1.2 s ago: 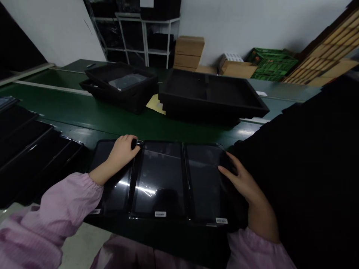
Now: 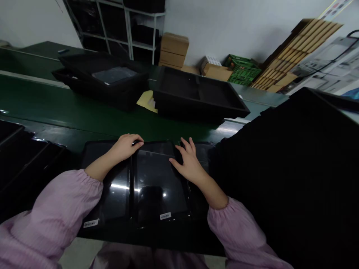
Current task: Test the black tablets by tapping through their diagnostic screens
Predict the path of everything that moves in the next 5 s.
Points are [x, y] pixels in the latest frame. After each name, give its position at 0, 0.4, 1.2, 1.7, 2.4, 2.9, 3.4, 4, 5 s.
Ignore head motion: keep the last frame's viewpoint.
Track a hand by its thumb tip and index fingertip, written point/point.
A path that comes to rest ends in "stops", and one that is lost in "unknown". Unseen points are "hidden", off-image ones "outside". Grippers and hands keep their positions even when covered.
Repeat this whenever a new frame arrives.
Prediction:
tray of three black tablets: [159, 182] [158, 180] [150, 186] [158, 184] [158, 183] [162, 180] [160, 181] [157, 178] [158, 174]
left hand: [142, 142]/[142, 143] [142, 143]/[144, 144] [123, 160]/[125, 150] [78, 195]/[84, 183] [88, 186]/[84, 166] [92, 163]/[84, 158] [98, 195]/[76, 172] [97, 177]/[74, 169] [86, 178]/[78, 170]

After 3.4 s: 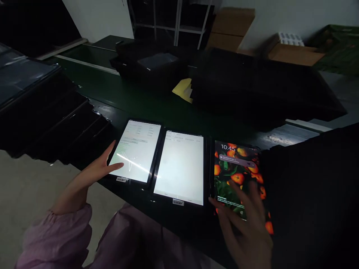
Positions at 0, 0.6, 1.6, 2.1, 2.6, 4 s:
left hand: [128, 160]/[116, 139] [129, 147]/[115, 137] [121, 145]/[117, 138] [120, 145]/[118, 138] [122, 148]/[118, 138] [122, 144]/[117, 139]
right hand: [221, 209]/[211, 203] [262, 216]/[252, 204] [200, 186]/[194, 174] unknown

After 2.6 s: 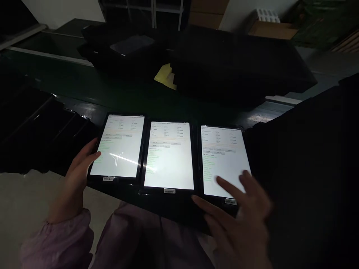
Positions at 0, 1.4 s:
right hand: [197, 208]/[186, 197] [227, 196]/[216, 190]

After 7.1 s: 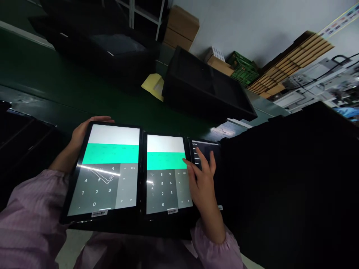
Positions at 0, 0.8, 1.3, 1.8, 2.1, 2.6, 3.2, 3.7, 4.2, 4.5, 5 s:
left hand: [95, 115]/[109, 118] [88, 114]/[101, 122] unknown
right hand: [187, 167]/[179, 160] [166, 183]/[156, 177] [187, 168]/[180, 161] [184, 168]/[177, 161] [174, 169]/[166, 163] [130, 166]/[124, 158] [127, 170]/[121, 162] [127, 168]/[122, 162] [131, 165]/[125, 159] [128, 167]/[122, 159] [162, 161]/[157, 154]

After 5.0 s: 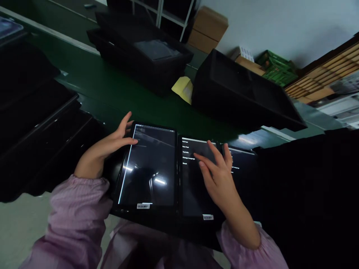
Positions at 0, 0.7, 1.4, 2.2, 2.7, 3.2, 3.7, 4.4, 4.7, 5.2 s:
left hand: [139, 140]/[128, 111] [139, 126]/[128, 107] [138, 126]/[139, 116] [144, 133]/[141, 116] [139, 127]/[140, 113] [137, 127]/[140, 114] [139, 127]/[142, 115] [137, 129]/[141, 118] [139, 131]/[140, 119] [132, 137]/[137, 114]
right hand: [200, 162]/[193, 154] [250, 172]/[239, 165] [252, 174]/[240, 165] [184, 198]/[175, 184] [265, 190]/[248, 186] [273, 190]/[255, 186] [247, 163]/[236, 157] [211, 158]/[203, 150] [214, 163]/[207, 153] [201, 168]/[193, 160]

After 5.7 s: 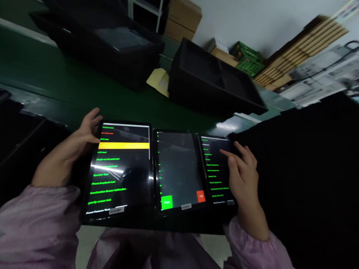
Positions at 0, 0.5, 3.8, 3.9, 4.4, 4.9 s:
stack of black foam trays: [303, 179] [303, 179] hidden hidden outside outside
left hand: [105, 140]/[100, 109] [100, 131]/[96, 106] unknown
right hand: [231, 159]/[220, 153] [236, 166]/[225, 158] unknown

